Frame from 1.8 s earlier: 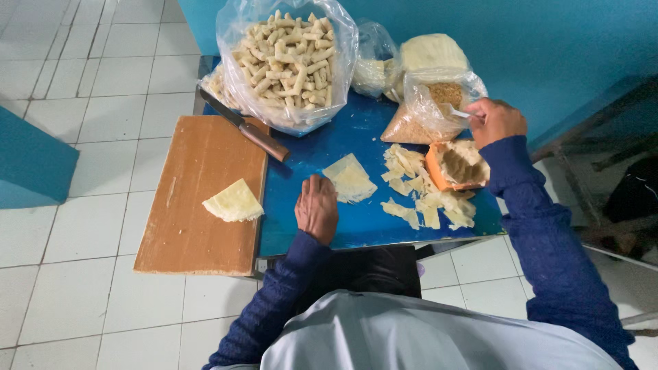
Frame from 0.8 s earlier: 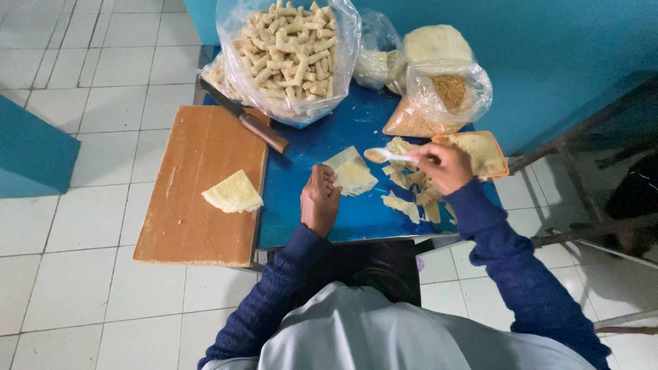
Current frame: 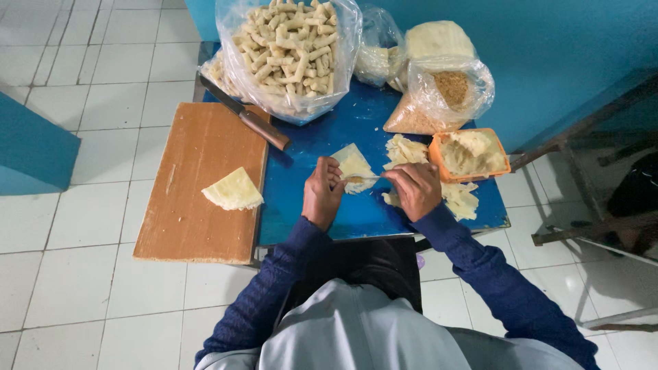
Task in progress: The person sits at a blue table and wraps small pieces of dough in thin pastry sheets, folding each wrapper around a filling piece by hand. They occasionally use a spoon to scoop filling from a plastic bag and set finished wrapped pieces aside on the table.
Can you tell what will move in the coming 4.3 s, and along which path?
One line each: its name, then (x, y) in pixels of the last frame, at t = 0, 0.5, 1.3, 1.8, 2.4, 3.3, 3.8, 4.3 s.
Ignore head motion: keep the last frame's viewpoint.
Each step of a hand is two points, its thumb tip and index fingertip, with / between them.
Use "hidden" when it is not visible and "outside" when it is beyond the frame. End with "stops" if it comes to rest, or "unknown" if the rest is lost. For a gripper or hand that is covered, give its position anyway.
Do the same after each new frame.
white plastic spoon: (364, 179) (482, 78) (459, 104) stops
left hand: (345, 183)/(337, 165) (348, 194)/(343, 172) (343, 182)/(347, 172) (342, 186)/(353, 170) (350, 184)/(350, 178) (345, 182)/(348, 172) (348, 168)/(350, 169) (340, 181)/(348, 171)
right hand: (393, 177)/(386, 175) (501, 94)/(499, 87) (380, 176)/(381, 172) (372, 177)/(373, 171) (361, 175)/(363, 174) (355, 177)/(353, 173) (353, 178)/(354, 173) (362, 171)/(354, 163)

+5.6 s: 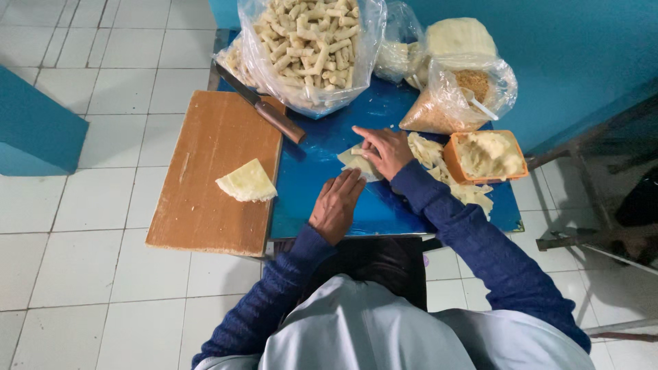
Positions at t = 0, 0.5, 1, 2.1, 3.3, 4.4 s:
white plastic spoon: (477, 104) (477, 104) (475, 106) (488, 95) (381, 171) (483, 103)
thin pastry wrapper: (359, 151) (371, 38) hidden hidden hidden hidden
left hand: (352, 198)/(363, 178) (349, 198)/(363, 177) (349, 199)/(366, 182) (352, 172)/(348, 166) (351, 174)/(353, 156) (355, 171)/(359, 159)
right hand: (355, 152)/(345, 122) (393, 37)/(384, 23) (488, 89)/(488, 90) (514, 103)/(512, 100) (408, 179)/(404, 173) (387, 176)/(389, 172)

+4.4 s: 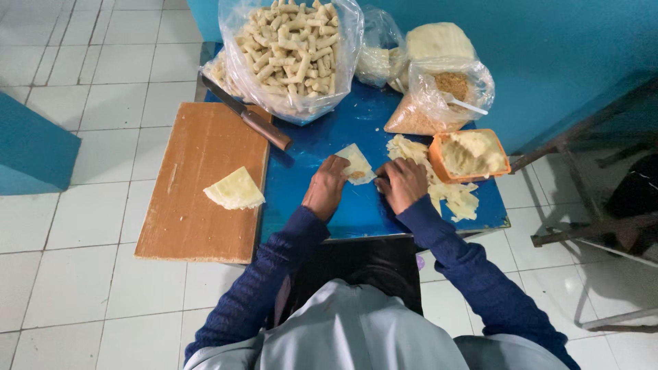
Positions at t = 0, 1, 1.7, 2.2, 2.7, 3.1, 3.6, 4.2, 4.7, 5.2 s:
thin pastry wrapper: (356, 165) (353, 164) (355, 163) (355, 163) (353, 157) (353, 149) (370, 138) hidden hidden hidden
thin pastry wrapper: hidden hidden hidden hidden hidden (354, 163) (354, 163) (367, 163) (350, 188) (350, 188)
left hand: (344, 176)/(348, 163) (353, 189)/(352, 171) (353, 161)/(352, 159) (354, 162)/(352, 161) (346, 156)/(348, 150) (338, 171)/(346, 162) (344, 155)/(334, 144) (367, 161)/(358, 145) (336, 194)/(331, 172) (329, 197)/(318, 167)
right hand: (376, 179)/(379, 175) (362, 168)/(363, 167) (356, 169)/(356, 164) (350, 163)/(354, 160) (364, 168)/(356, 159) (367, 148)/(349, 126) (359, 133)/(355, 104) (472, 74)/(467, 75) (477, 97)/(478, 104) (490, 95)/(491, 96)

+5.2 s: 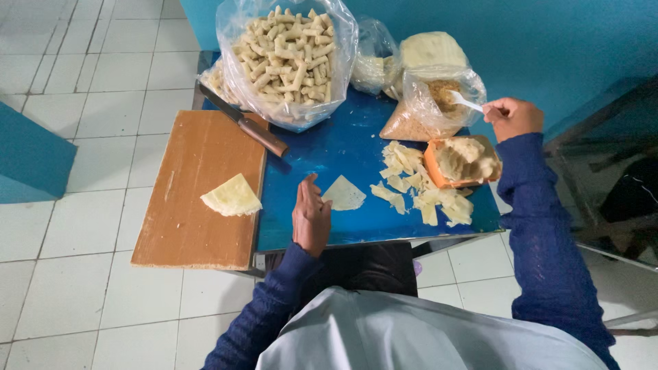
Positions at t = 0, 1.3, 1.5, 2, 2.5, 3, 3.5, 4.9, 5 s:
white plastic spoon: (464, 101) (364, 198) (368, 198) (464, 96) (459, 113) stops
left hand: (326, 203)/(315, 173) (332, 199)/(326, 173) (336, 198)/(330, 174) (335, 206)/(336, 184) (338, 212)/(336, 187) (340, 214)/(338, 189) (348, 216)/(344, 187) (338, 203)/(341, 194) (341, 199)/(340, 193)
right hand: (483, 102)/(484, 103) (392, 201)/(387, 198) (396, 202)/(391, 199) (491, 108)/(492, 105) (368, 196)/(368, 193) (367, 195)/(369, 194) (364, 199)/(360, 188) (351, 201)/(348, 194) (349, 200)/(349, 192)

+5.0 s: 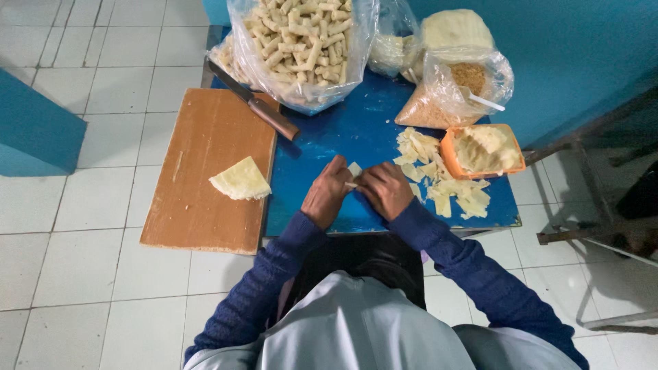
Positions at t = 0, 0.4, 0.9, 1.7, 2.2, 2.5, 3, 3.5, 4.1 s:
thin pastry wrapper: (353, 178) (354, 174) (352, 173) (352, 161) hidden hidden hidden hidden hidden
stack of triangular pastry sheets: (241, 181) (241, 181) (241, 181) (241, 181) (248, 179) (302, 179) (335, 178) (342, 176) (334, 183)
left hand: (351, 185)/(350, 179) (349, 176)/(349, 178) (348, 183)/(350, 171) (238, 175)/(219, 162) (243, 177)/(225, 165) (294, 173)/(288, 165) (331, 181)/(330, 172) (336, 184)/(337, 172) (326, 188)/(321, 176)
right hand: (359, 187)/(359, 179) (358, 179)/(361, 175) (360, 178)/(359, 172) (358, 164)/(346, 136) (357, 69)/(348, 46) (307, 194)/(308, 176) (347, 176)/(347, 173) (352, 174)/(352, 175) (371, 165)/(370, 166)

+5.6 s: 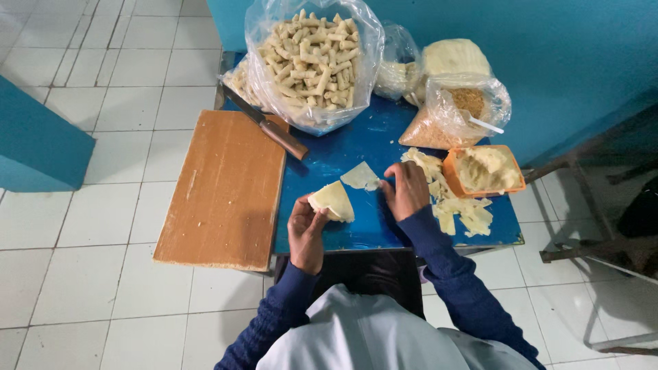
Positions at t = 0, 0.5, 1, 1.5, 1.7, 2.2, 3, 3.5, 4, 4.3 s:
stack of triangular pastry sheets: (332, 201) (338, 202) (341, 204) (338, 204) (341, 205) (344, 210) (342, 201) (324, 205) stops
torn translucent pastry sheet: hidden hidden hidden hidden hidden hidden (364, 191) (390, 187) (398, 191) (416, 178)
left hand: (325, 208)/(321, 197) (332, 209)/(331, 196) (339, 212)/(337, 197) (342, 215)/(337, 201) (346, 216)/(339, 203) (337, 209)/(336, 209) (328, 209)/(326, 206) (303, 208)/(306, 204) (300, 210)/(301, 207) (305, 208)/(307, 203)
right hand: (380, 179)/(388, 175) (346, 213)/(347, 202) (352, 207)/(351, 201) (349, 209)/(353, 205) (352, 207)/(356, 205) (360, 202)/(357, 206) (378, 190)/(380, 192) (404, 180)/(400, 178) (407, 178)/(404, 177) (426, 186)/(430, 182)

